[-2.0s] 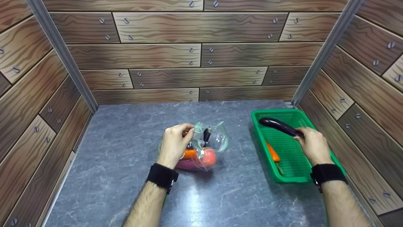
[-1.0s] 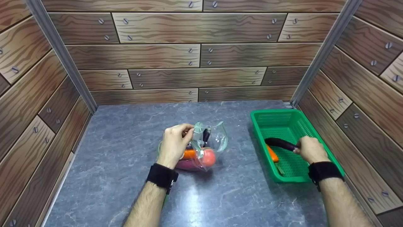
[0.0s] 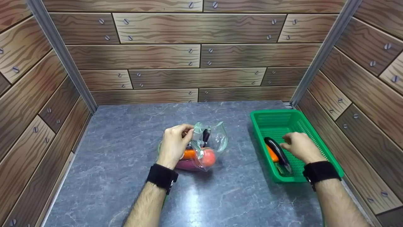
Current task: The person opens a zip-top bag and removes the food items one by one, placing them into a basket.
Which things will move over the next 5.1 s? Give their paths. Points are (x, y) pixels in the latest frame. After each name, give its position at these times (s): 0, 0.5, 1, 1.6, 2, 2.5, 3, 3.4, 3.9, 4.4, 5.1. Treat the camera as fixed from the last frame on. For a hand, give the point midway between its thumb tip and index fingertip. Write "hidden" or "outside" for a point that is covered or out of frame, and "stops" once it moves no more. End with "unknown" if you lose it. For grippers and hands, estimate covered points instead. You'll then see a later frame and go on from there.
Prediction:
right hand: (285, 145) (272, 132) (259, 129) (243, 132) (233, 136) (223, 140) (215, 142) (210, 143) (207, 148) (205, 146) (213, 143)

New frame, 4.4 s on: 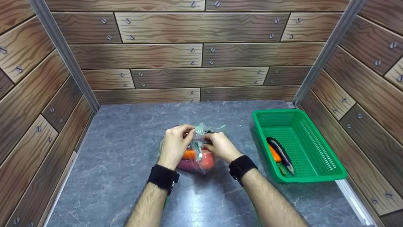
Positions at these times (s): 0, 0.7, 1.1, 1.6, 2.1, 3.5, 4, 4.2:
long dark purple eggplant: hidden (207, 141) (210, 141) (216, 139) (225, 135) (246, 123) (263, 121) (269, 121)
right hand: (207, 146) (215, 143) (221, 143) (230, 140) (240, 137) (266, 127) (282, 126) (287, 126)

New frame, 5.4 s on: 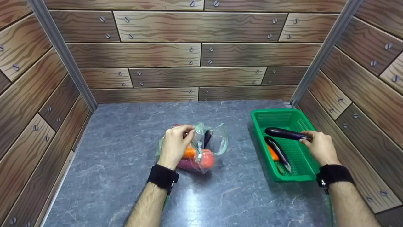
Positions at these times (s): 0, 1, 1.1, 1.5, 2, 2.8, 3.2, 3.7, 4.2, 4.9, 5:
long dark purple eggplant: (286, 134) (279, 146) (279, 146) (278, 147) (294, 149) stops
right hand: (303, 138) (298, 157) (297, 158) (295, 162) (292, 154) (271, 138) (261, 136) (244, 138) (226, 144) (214, 151) (214, 151)

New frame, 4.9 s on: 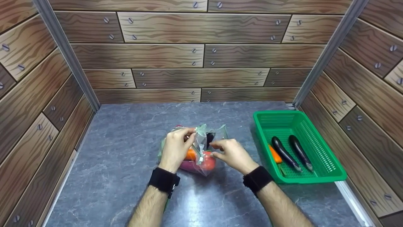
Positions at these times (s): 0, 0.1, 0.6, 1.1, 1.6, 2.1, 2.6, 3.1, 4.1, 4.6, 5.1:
large orange carrot with green top: (191, 154) (191, 154) (191, 154) (191, 154) (192, 154) (193, 153) (195, 153) (196, 152) (206, 152) (213, 154) (217, 152)
left hand: (202, 134) (201, 135) (202, 138) (203, 142) stops
right hand: (216, 152) (216, 153) (214, 159) (213, 164) (211, 168) (213, 160) (214, 158) (217, 157) (227, 158) (236, 160) (241, 154)

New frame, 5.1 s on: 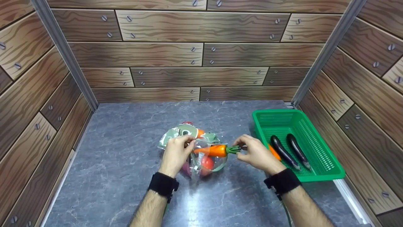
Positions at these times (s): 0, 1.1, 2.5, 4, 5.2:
large orange carrot with green top: (217, 151) (213, 142) (239, 131) (275, 114) (285, 129)
left hand: (201, 143) (202, 138) (199, 133) stops
right hand: (240, 153) (234, 145) (264, 132) (298, 121) (303, 132)

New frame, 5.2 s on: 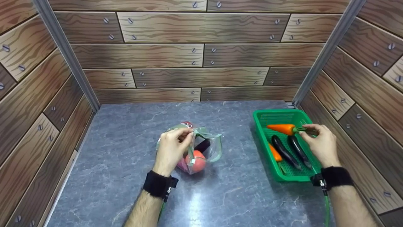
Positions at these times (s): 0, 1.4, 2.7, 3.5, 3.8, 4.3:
large orange carrot with green top: (285, 129) (281, 143) (279, 148) stops
right hand: (304, 132) (295, 152) (264, 145) (234, 152) (223, 153) (211, 158)

